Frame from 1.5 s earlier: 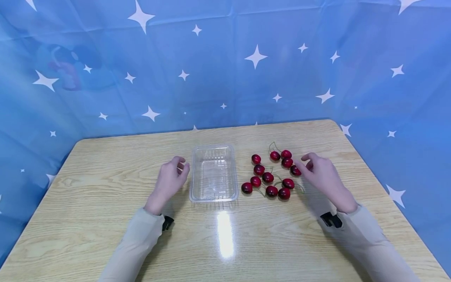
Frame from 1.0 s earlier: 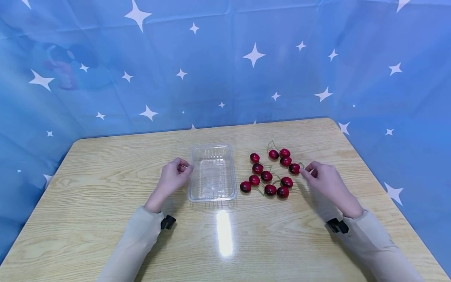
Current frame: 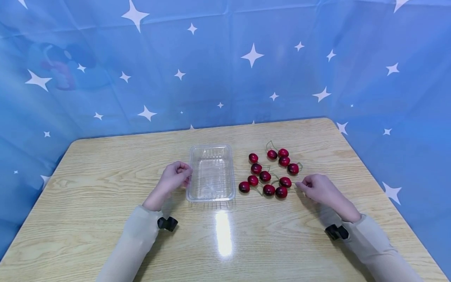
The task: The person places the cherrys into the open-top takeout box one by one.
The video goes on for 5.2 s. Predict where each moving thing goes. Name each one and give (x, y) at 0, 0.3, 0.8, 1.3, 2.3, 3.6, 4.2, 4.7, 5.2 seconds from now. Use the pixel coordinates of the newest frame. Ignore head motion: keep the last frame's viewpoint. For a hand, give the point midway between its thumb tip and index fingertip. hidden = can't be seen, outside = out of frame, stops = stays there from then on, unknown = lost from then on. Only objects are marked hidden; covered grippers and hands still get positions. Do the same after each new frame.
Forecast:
pair of red cherries: (283, 187) (283, 187) (282, 188) (282, 189) (276, 181) (254, 170) (246, 166) (241, 163) (237, 161)
right hand: (306, 190) (306, 191) (306, 193) (305, 190) (301, 183) (280, 172) (271, 167) (267, 165) (259, 162)

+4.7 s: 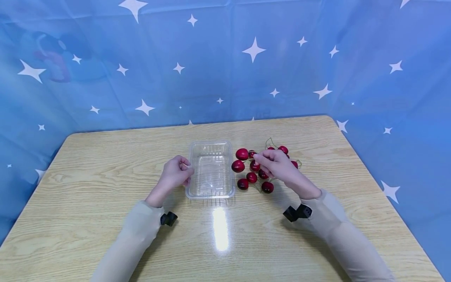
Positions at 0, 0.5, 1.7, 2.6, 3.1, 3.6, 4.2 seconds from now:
pair of red cherries: (240, 161) (236, 158) (209, 150) (204, 157) (202, 161) (203, 162) (209, 163)
right hand: (266, 162) (259, 159) (229, 149) (220, 155) (215, 159) (218, 155) (224, 149)

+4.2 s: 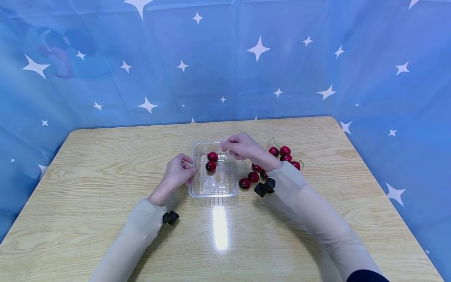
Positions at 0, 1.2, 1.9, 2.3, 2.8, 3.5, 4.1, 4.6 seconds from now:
right hand: (227, 148) (251, 148) (262, 150) (267, 150) (273, 154) (281, 164) (282, 169) (283, 173)

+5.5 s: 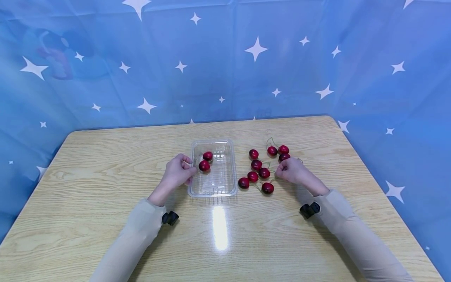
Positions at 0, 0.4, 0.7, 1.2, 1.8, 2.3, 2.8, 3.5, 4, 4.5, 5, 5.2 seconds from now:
pair of red cherries: (266, 181) (265, 181) (266, 179) (264, 175) (260, 171) (254, 167) (245, 161) (235, 156) (227, 155) (223, 156) stops
right hand: (284, 174) (285, 172) (284, 170) (283, 166) (281, 161) (274, 157) (267, 152) (256, 147) (248, 146) (242, 147) stops

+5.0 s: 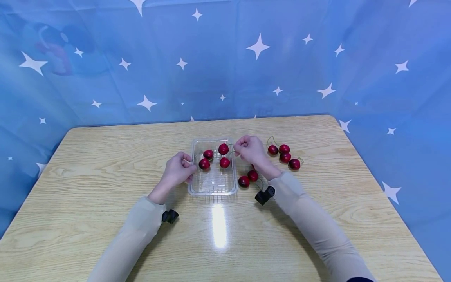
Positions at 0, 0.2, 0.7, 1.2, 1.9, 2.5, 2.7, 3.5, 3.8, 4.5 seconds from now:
right hand: (241, 147) (241, 148) (238, 149) (243, 147) (252, 149) (261, 152) (263, 154) (268, 167) (268, 176) (267, 182)

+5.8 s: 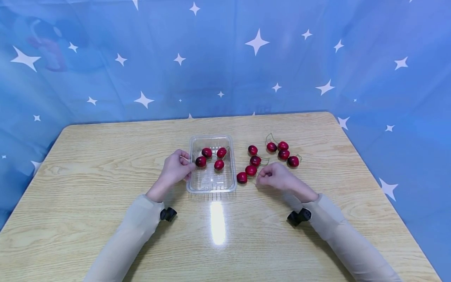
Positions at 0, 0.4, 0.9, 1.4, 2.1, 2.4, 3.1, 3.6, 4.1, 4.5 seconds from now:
pair of red cherries: (247, 174) (247, 171) (249, 165) (249, 158) (239, 153) (231, 152) (215, 159) (208, 167) (205, 174) (203, 177)
right hand: (264, 183) (265, 180) (266, 175) (266, 168) (257, 164) (249, 163) (233, 168) (225, 175) (222, 179) (221, 179)

